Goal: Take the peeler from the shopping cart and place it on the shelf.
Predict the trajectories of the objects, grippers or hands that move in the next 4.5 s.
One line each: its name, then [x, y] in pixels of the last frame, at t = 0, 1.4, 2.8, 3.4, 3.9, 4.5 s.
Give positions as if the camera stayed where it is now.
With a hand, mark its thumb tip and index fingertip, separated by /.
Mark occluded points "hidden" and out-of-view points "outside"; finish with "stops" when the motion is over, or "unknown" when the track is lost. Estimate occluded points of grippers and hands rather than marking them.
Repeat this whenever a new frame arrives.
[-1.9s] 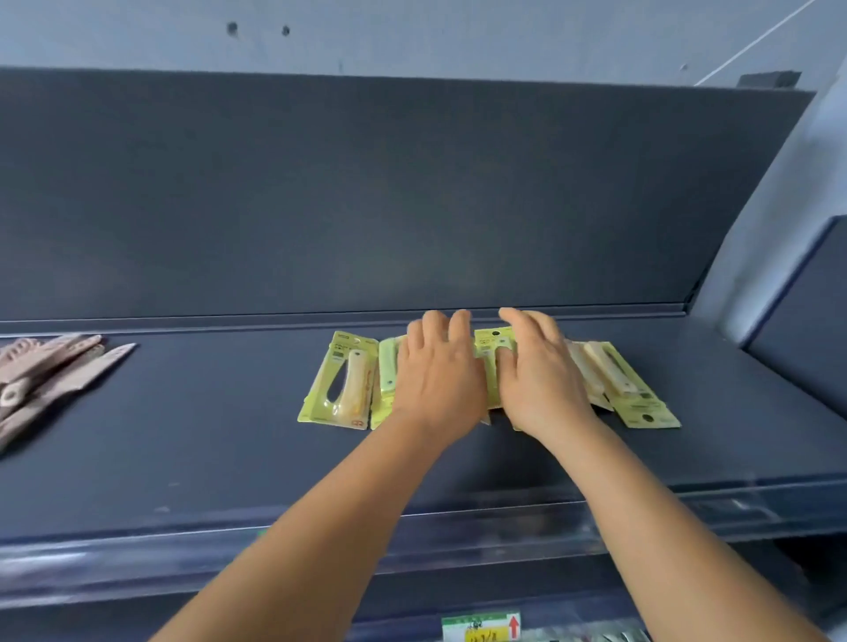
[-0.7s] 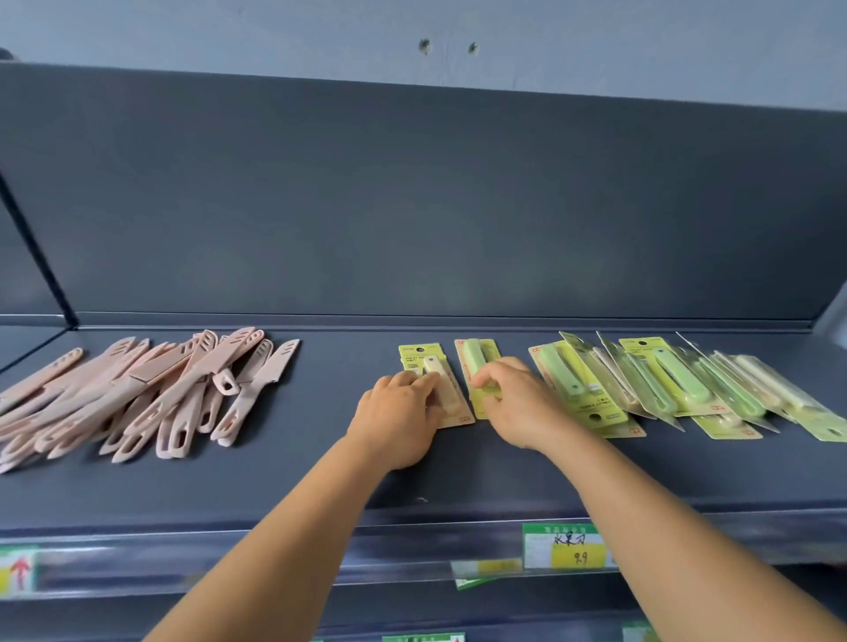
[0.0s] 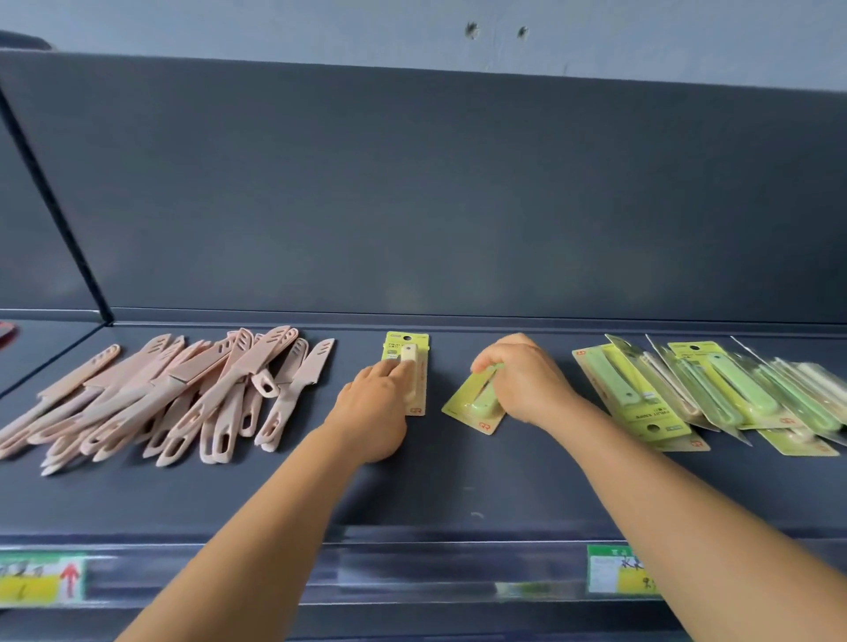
beige peeler on yellow card: [405, 371] [465, 360] stops
green peeler on yellow card: [480, 396] [512, 358] [522, 358] stops
green peeler on yellow card: [622, 384] [622, 384] [628, 355] [569, 341] [562, 358] [568, 359]
green peeler on yellow card: hidden hidden [654, 406] [654, 406] [654, 406] [640, 386]
left hand: [391, 399]/[411, 357] [500, 376]/[510, 332] [576, 376]/[593, 365] [542, 378]/[534, 350] [540, 376]/[536, 346] [597, 383]/[587, 348]
right hand: [504, 372]/[473, 374] [532, 363]/[525, 338] [652, 357]/[666, 294] [592, 347]/[573, 332] [567, 381]/[553, 349] [651, 410]/[628, 396]

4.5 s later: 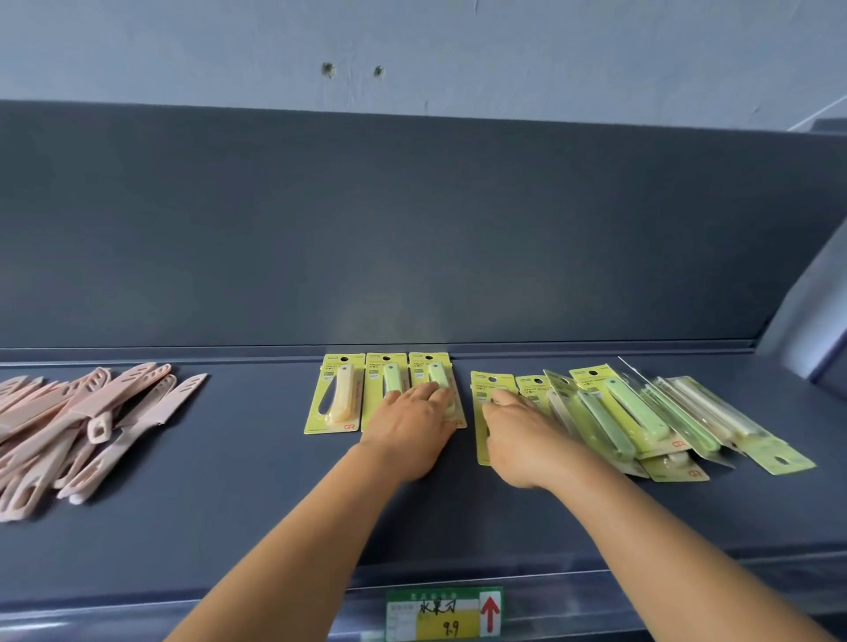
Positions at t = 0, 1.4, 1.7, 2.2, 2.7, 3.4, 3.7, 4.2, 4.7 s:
green peeler on yellow card: [495, 413] [483, 390] stops
beige peeler on yellow card: [545, 405] [562, 414] [538, 393] [529, 384] stops
green peeler on yellow card: hidden [594, 404] [584, 391] [564, 379] [576, 383] stops
beige peeler on yellow card: hidden hidden hidden hidden [674, 438] [672, 417] [663, 403] [672, 393] [658, 381]
left hand: [455, 411]/[453, 376] [585, 438]/[564, 404] [549, 411]/[547, 377] [542, 400]/[536, 378] [654, 417]/[632, 376] [639, 407]/[618, 371] [637, 408]/[617, 376] [701, 422]/[677, 395] [678, 407]/[658, 385]
right hand: [505, 437]/[491, 423] [597, 414]/[577, 398] [592, 407]/[567, 384] [570, 400]/[553, 391] [645, 398]/[621, 369] [669, 393]/[645, 374] [681, 396]/[648, 370] [719, 389]/[690, 381] [714, 387]/[678, 369]

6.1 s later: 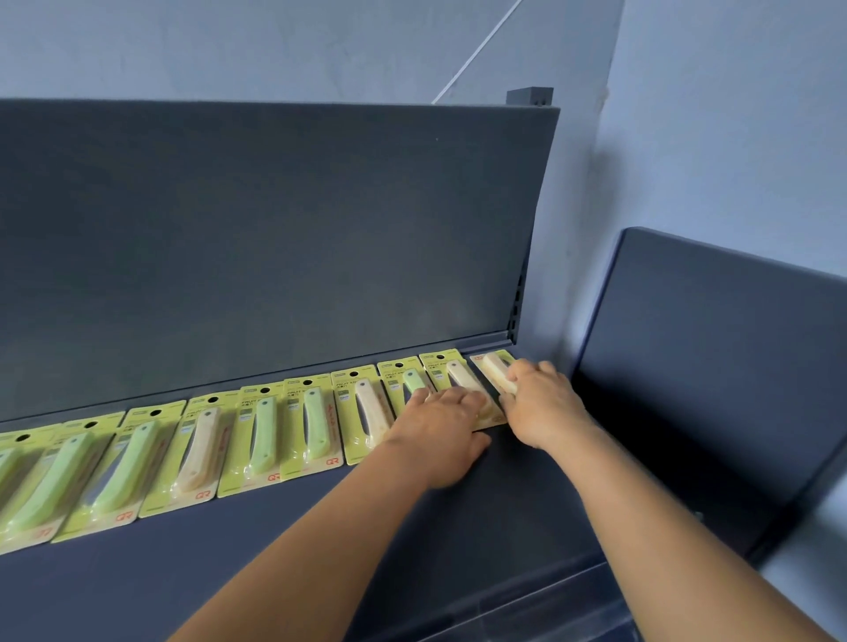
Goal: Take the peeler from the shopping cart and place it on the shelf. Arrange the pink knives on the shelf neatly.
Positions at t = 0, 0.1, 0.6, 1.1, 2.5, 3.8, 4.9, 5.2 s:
beige peeler on yellow card: [502, 375] [501, 374] [533, 379] [501, 329] [497, 370] [444, 421] hidden hidden
left hand: [488, 430]/[483, 390] [488, 429]/[483, 389] [496, 419]/[488, 375] [453, 369]/[473, 341] [479, 414]/[475, 383] [30, 568]/[49, 523] unknown
right hand: [504, 393]/[512, 372] [501, 388]/[522, 367] [536, 396]/[565, 365] [494, 343]/[520, 324] [510, 371]/[510, 358] [110, 534]/[132, 487] unknown

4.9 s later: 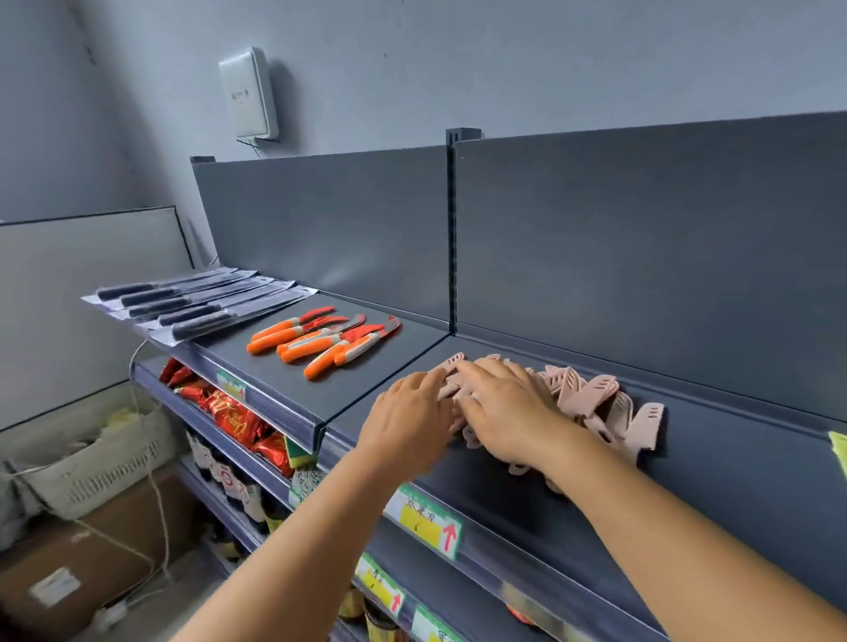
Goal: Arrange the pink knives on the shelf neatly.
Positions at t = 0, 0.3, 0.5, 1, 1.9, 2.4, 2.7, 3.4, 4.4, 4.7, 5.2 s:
pink sheathed knife: hidden hidden [464, 376] [444, 373] [429, 362] stops
pink sheathed knife: hidden hidden hidden hidden hidden hidden hidden [483, 370] [465, 369] stops
left hand: [448, 393]/[449, 362] [431, 390]/[439, 396] [450, 374]/[450, 386] [439, 375]/[458, 367] [443, 384]/[460, 362] [446, 387]/[466, 371] [447, 387]/[465, 373] [446, 386]/[467, 367] [457, 394]/[475, 380] [458, 391]/[481, 371] [467, 400]/[485, 386]
right hand: [462, 385]/[457, 351] [440, 380]/[440, 375] [457, 387]/[450, 391] [458, 379]/[456, 377] [455, 378]/[455, 391] [470, 405]/[479, 390] [483, 392]/[489, 377] [470, 380]/[455, 385] [485, 393]/[473, 384] [490, 390]/[484, 388] [508, 396]/[523, 366]

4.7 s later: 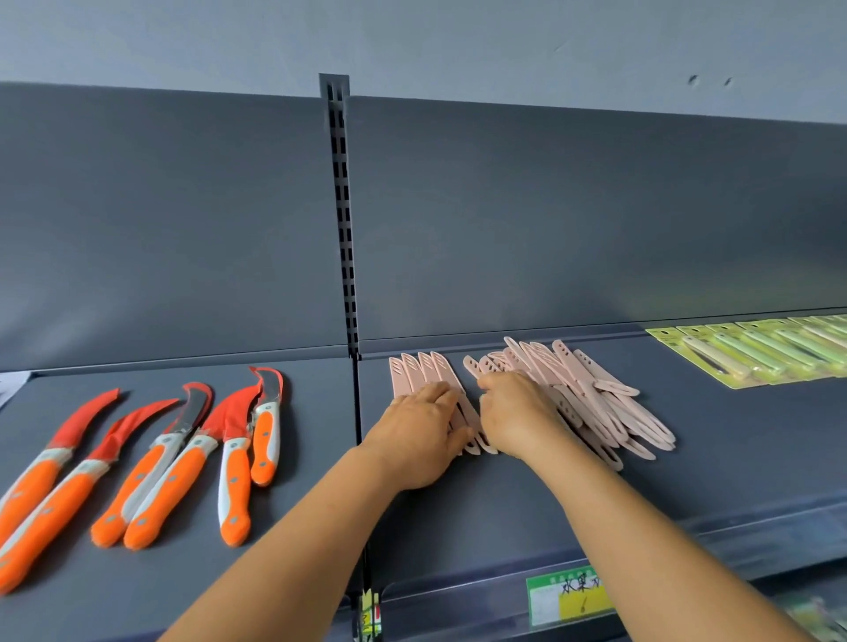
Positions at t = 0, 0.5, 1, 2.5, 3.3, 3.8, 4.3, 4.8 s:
pink sheathed knife: hidden [501, 379] [468, 392] [462, 388] stops
pink sheathed knife: hidden hidden hidden hidden [539, 391] [511, 386] [494, 386] [493, 384]
left hand: [473, 423]/[464, 387] [487, 427]/[472, 402] [485, 427]/[467, 404] [496, 428]/[476, 411] [525, 432]/[503, 403] [523, 432]/[498, 402] [520, 430]/[494, 408] [523, 420]/[509, 390]
right hand: [498, 404]/[480, 404] [525, 401]/[509, 364] [492, 403]/[473, 404] [510, 401]/[499, 403] [562, 411]/[547, 396] [534, 385]/[522, 393] [519, 388]/[503, 396] [520, 391]/[495, 393]

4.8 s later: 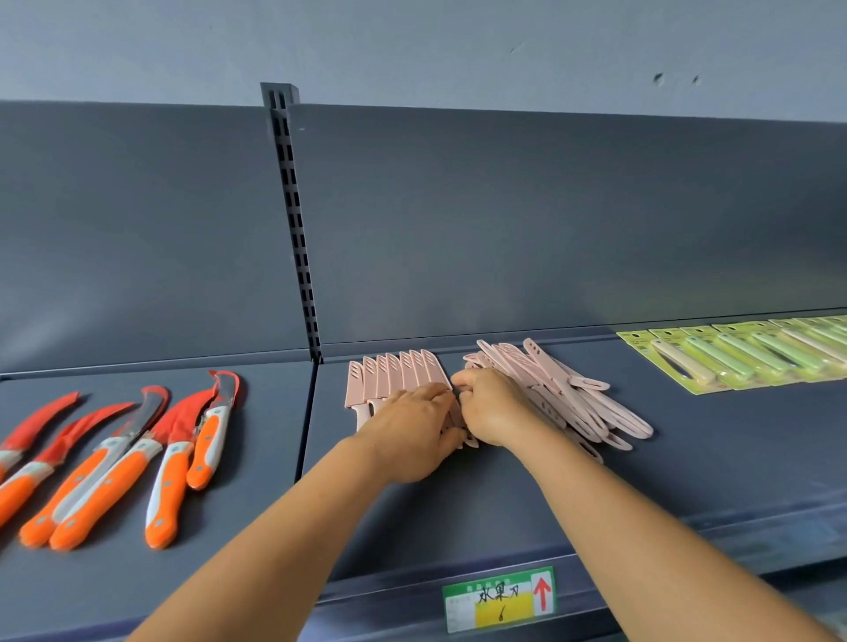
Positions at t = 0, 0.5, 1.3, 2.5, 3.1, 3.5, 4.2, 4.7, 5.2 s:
pink sheathed knife: hidden [503, 392] [463, 387] stops
pink sheathed knife: hidden hidden hidden [512, 380] [484, 382] [472, 386] stops
pink sheathed knife: hidden hidden hidden hidden hidden hidden [529, 385] [527, 392] [499, 388]
left hand: [466, 426]/[459, 395] [485, 431]/[469, 400] [479, 430]/[460, 399] [499, 428]/[484, 391] [496, 426]/[480, 391] [494, 429]/[479, 392] [516, 430]/[497, 393] [512, 430]/[493, 390] [506, 428]/[487, 391]
right hand: [471, 396]/[448, 398] [527, 419]/[503, 390] [485, 388]/[472, 382] [533, 411]/[513, 380] [505, 384]/[487, 378] [492, 393]/[485, 398] [542, 411]/[523, 384] [546, 411]/[535, 396] [514, 381]/[492, 366]

